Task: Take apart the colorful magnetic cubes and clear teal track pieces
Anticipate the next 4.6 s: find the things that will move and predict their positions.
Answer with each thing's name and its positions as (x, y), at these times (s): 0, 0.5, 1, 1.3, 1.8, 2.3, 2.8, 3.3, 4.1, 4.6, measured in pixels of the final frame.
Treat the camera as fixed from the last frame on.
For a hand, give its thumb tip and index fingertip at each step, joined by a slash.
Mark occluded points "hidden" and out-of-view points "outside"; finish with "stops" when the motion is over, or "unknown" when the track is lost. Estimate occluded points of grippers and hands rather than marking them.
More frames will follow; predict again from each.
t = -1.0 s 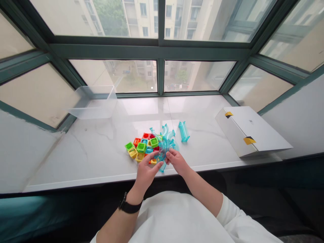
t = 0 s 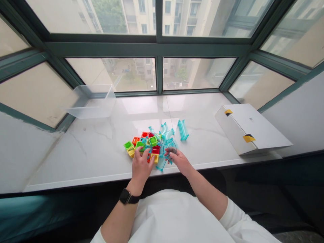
curved clear teal track piece: (158, 154) (164, 146) (164, 154) (167, 156) (175, 161) (189, 151) (203, 128) (194, 128) stops
left hand: (152, 156)/(150, 149) (160, 157)/(156, 146) (164, 154)/(160, 158) (160, 151)/(160, 161) (165, 150)/(162, 163) (178, 143)/(177, 154) (171, 156)/(171, 161) (160, 158)/(162, 162) (166, 160)/(166, 165) (156, 156)/(155, 161)
right hand: (169, 152)/(166, 151) (167, 154)/(166, 158) (166, 155)/(167, 159) (170, 150)/(170, 154) (178, 168)/(175, 160) (194, 162)/(191, 156) (203, 138)/(202, 135) (194, 135)/(193, 133) (192, 136)/(192, 134) (199, 143)/(196, 147)

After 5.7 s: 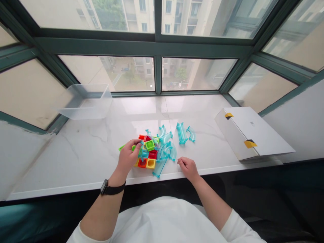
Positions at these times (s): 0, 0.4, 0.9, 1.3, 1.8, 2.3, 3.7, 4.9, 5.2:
curved clear teal track piece: (143, 150) (145, 149) (158, 152) (162, 160) (163, 160) (172, 157) (191, 132) stops
left hand: (140, 144)/(141, 142) (140, 145)/(139, 141) (153, 154)/(147, 154) (156, 155)/(153, 153) (158, 160)/(154, 152) (159, 157)/(156, 148) (196, 154)/(197, 142) stops
right hand: (179, 159)/(178, 166) (180, 159)/(178, 164) (165, 159)/(166, 163) (168, 155)/(173, 165) (171, 165)/(170, 155) (178, 170)/(176, 160) (195, 138)/(194, 134) stops

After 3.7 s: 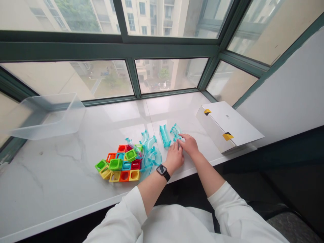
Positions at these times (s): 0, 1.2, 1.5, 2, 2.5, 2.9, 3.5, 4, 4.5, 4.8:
left hand: (183, 155)/(182, 143) (183, 155)/(181, 144) (183, 155)/(182, 144) (183, 155)/(181, 143) (183, 155)/(182, 144) (183, 155)/(181, 143) (183, 155)/(181, 143) (182, 155)/(181, 143) (177, 168)/(179, 159) (164, 151)/(161, 139)

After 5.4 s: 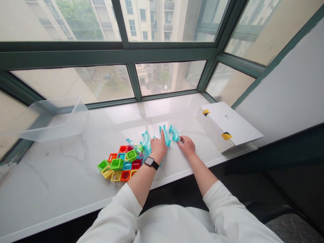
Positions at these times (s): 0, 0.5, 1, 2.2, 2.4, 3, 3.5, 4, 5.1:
long wavy clear teal track piece: (135, 146) (135, 146) (135, 146) (135, 146) (135, 147) (134, 147) (137, 144) (128, 164) (136, 171)
left hand: (166, 146)/(162, 129) (166, 144)/(161, 129) (166, 144)/(161, 128) (124, 184)/(125, 177) (125, 184)/(126, 178) (131, 160)/(132, 154) (131, 160)/(132, 155) (130, 162)/(127, 154) (123, 164)/(124, 167)
right hand: (179, 141)/(179, 138) (178, 141)/(178, 141) (178, 141)/(178, 141) (140, 158)/(142, 156) (140, 158)/(142, 158) (139, 156)/(140, 158) (145, 148)/(147, 153) (142, 175)/(143, 176) (147, 179)/(152, 186)

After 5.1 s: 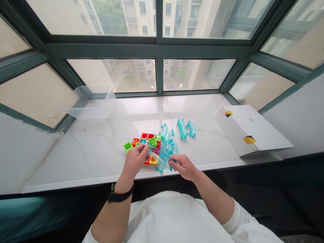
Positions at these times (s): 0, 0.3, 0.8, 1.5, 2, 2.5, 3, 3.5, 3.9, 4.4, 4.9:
long wavy clear teal track piece: (158, 154) (160, 154) (166, 146) (167, 144) (178, 137) (212, 125) (202, 128) stops
left hand: (149, 145)/(149, 149) (141, 145)/(145, 140) (170, 163)/(172, 152) (163, 149)/(166, 150) (178, 144)/(178, 145) (170, 150)/(169, 149) (151, 152)/(152, 150) (154, 151)/(154, 150) stops
right hand: (170, 161)/(173, 169) (173, 159)/(176, 167) (171, 154)/(173, 161) (173, 161)/(169, 158) (180, 154)/(183, 144) (208, 135)/(214, 131) (200, 134)/(204, 131) stops

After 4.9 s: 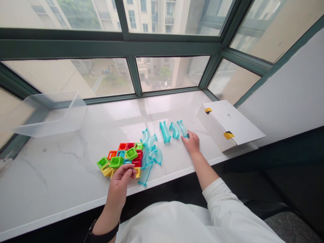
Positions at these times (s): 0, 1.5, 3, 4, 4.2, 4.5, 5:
green magnetic cube: (117, 162) (116, 164) (136, 175) (151, 179) (152, 179) (157, 177) (177, 150)
left hand: (131, 168)/(133, 166) (121, 165)/(111, 155) (140, 178)/(132, 172) (156, 187)/(153, 168) (152, 182)/(153, 168) (153, 183)/(155, 170) (135, 175)/(139, 170)
right hand: (183, 136)/(187, 131) (174, 156)/(173, 151) (141, 180)/(136, 167) (156, 182)/(152, 169) (157, 183)/(153, 167) (160, 182)/(156, 168) (178, 154)/(179, 145)

